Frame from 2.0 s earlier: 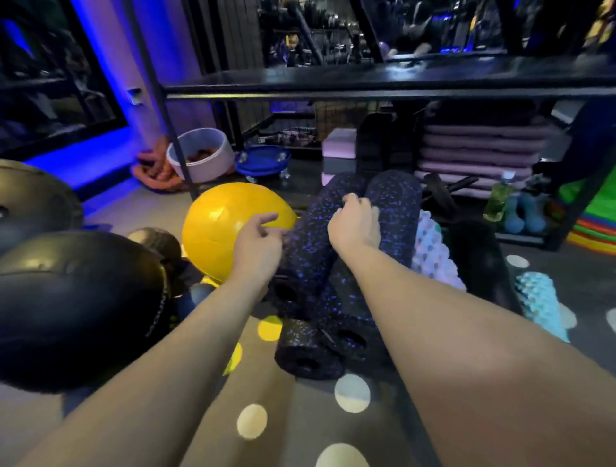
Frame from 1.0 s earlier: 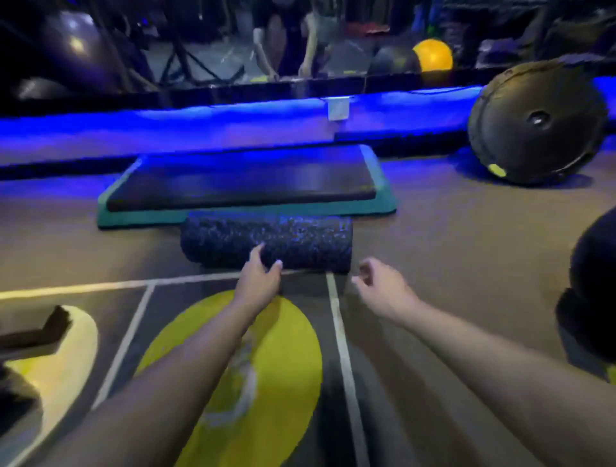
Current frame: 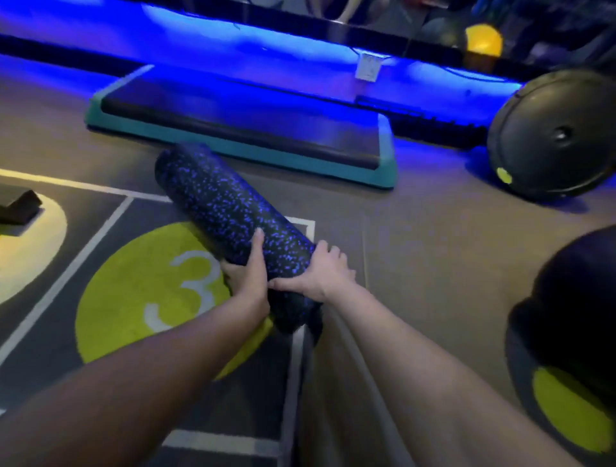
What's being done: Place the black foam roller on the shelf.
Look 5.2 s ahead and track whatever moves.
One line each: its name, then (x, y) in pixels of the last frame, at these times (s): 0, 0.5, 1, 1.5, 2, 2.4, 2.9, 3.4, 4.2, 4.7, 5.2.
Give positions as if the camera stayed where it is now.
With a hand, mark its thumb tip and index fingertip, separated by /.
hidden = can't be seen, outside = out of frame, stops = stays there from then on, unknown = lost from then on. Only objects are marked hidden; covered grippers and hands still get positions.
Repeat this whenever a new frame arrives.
black blue-speckled foam roller: (241, 231) outside hidden hidden hidden hidden hidden hidden hidden hidden hidden
left hand: (258, 227)/(234, 253) outside unknown
right hand: (265, 288)/(317, 250) outside unknown

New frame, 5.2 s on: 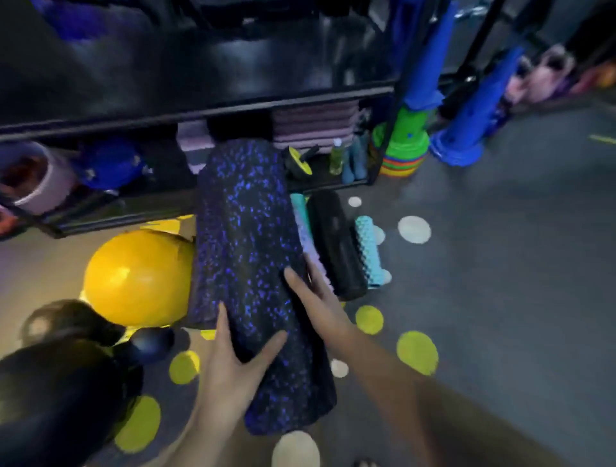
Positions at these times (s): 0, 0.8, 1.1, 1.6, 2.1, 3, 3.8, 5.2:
black blue-speckled foam roller: (265, 284) (312, 220) (317, 208) (460, 258) (460, 258) (460, 258) outside outside
left hand: (287, 337)/(232, 290) (311, 244)/(288, 231) (311, 265)/(319, 247) (313, 277)/(325, 265) (400, 223)/(399, 200) outside/(608, 126) outside outside
right hand: (282, 274)/(293, 256) (314, 236)/(338, 240) (323, 247)/(335, 240) (348, 262)/(358, 256) (452, 252)/(465, 253) outside outside outside

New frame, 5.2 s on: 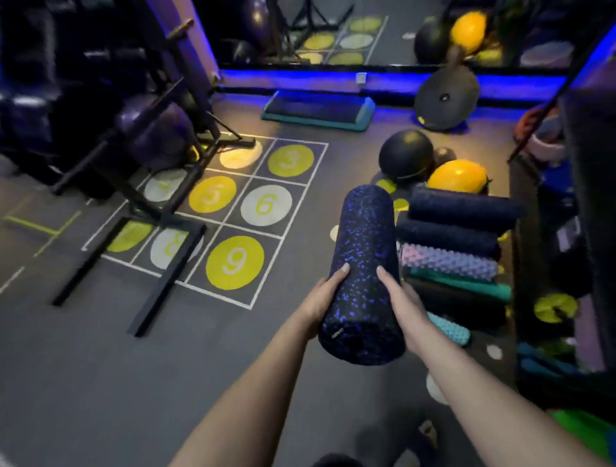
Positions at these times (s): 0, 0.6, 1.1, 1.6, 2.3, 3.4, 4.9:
black blue-speckled foam roller: (462, 209) (462, 209) (462, 209) (462, 209) (462, 209) (462, 209) (606, 183)
black blue-speckled foam roller: (364, 274) (398, 211) (553, 229) outside outside outside outside
left hand: (352, 269)/(357, 281) (394, 206)/(393, 214) (542, 212)/(538, 214) outside/(601, 223) outside (491, 233)/(484, 231) (569, 182)/(572, 177)
right hand: (375, 268)/(373, 274) (416, 203)/(411, 217) (581, 224)/(570, 249) outside outside (516, 252)/(521, 253) (586, 188)/(582, 206)

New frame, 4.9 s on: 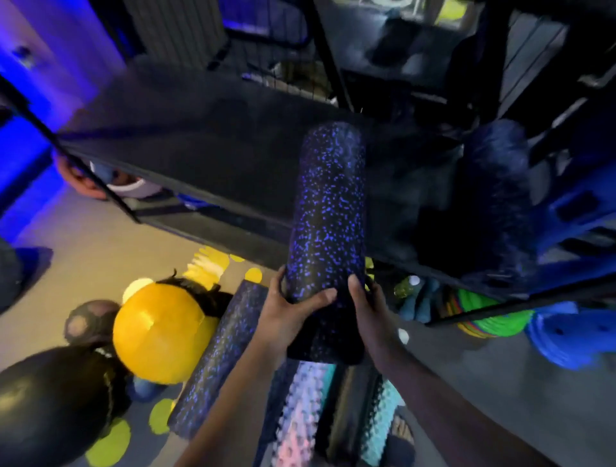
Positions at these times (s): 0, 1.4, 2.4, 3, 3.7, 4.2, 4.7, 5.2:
black blue-speckled foam roller: (327, 236) (462, 189) hidden hidden hidden (401, 170) (401, 170) (339, 157)
black blue-speckled foam roller: (498, 202) (515, 199) hidden hidden (514, 198) stops
black blue-speckled foam roller: hidden hidden (264, 382) (276, 387) (412, 209) (462, 213) (427, 212) (415, 203)
left hand: (337, 301)/(300, 269) (472, 226)/(422, 200) (241, 392)/(239, 398) (248, 364)/(250, 367) (406, 228)/(379, 207) (486, 198)/(448, 181) (404, 227)/(403, 208) (349, 230)/(333, 200)
right hand: (346, 276)/(352, 276) (497, 260)/(518, 229) (253, 375)/(266, 393) (264, 370)/(294, 375) (432, 218)/(451, 201) (487, 193)/(494, 182) (441, 231)/(440, 206) (398, 236)/(395, 217)

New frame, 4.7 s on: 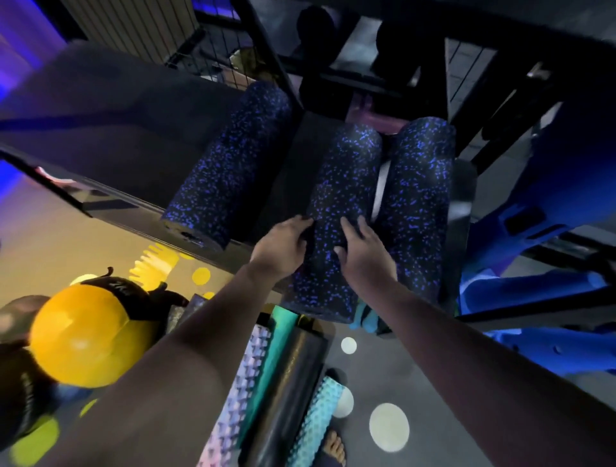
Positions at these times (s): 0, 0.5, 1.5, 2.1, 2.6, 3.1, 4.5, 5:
black blue-speckled foam roller: (229, 168) (223, 159) (319, 181) (203, 154) stops
black blue-speckled foam roller: (337, 221) (295, 208) (379, 202) (261, 207) stops
black blue-speckled foam roller: (150, 365) (150, 365) (150, 365) (150, 365) (180, 368) (98, 301) hidden hidden
black blue-speckled foam roller: (149, 364) (149, 364) (149, 364) (149, 364) (149, 364) (149, 364) (149, 364) (169, 366)
left hand: (302, 239)/(307, 216) (239, 240)/(227, 204) (312, 260)/(280, 210) (200, 341)/(182, 319) (174, 413)/(147, 372) (66, 340)/(69, 321) (62, 416)/(68, 409) (130, 400)/(128, 406)
right hand: (340, 246)/(345, 216) (289, 249)/(294, 227) (365, 295)/(363, 237) (252, 387)/(263, 364) (184, 398)/(205, 392) (58, 363)/(139, 316) (126, 402)/(143, 387) (130, 407)/(158, 409)

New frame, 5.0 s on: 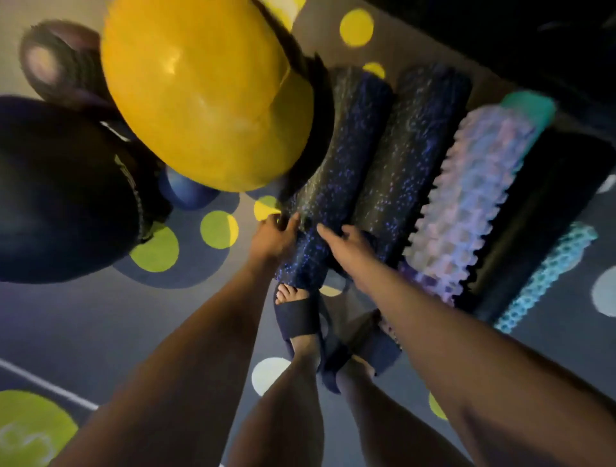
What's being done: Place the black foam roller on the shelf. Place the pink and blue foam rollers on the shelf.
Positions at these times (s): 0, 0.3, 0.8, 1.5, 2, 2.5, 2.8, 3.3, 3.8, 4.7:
black blue-speckled foam roller: (332, 173) (337, 177) hidden hidden outside stops
pink-purple knobby foam roller: (462, 202) (462, 202) (462, 202) (462, 202) (462, 202) (462, 202) (462, 202) (469, 228) outside hidden
small light-blue knobby foam roller: (546, 277) (546, 277) (546, 277) (546, 277) (546, 277) (546, 277) (546, 277) (546, 277) (546, 277) outside
left hand: (299, 214)/(286, 222) (315, 208)/(297, 220) unknown
right hand: (313, 224)/(333, 233) (326, 223)/(351, 227) unknown

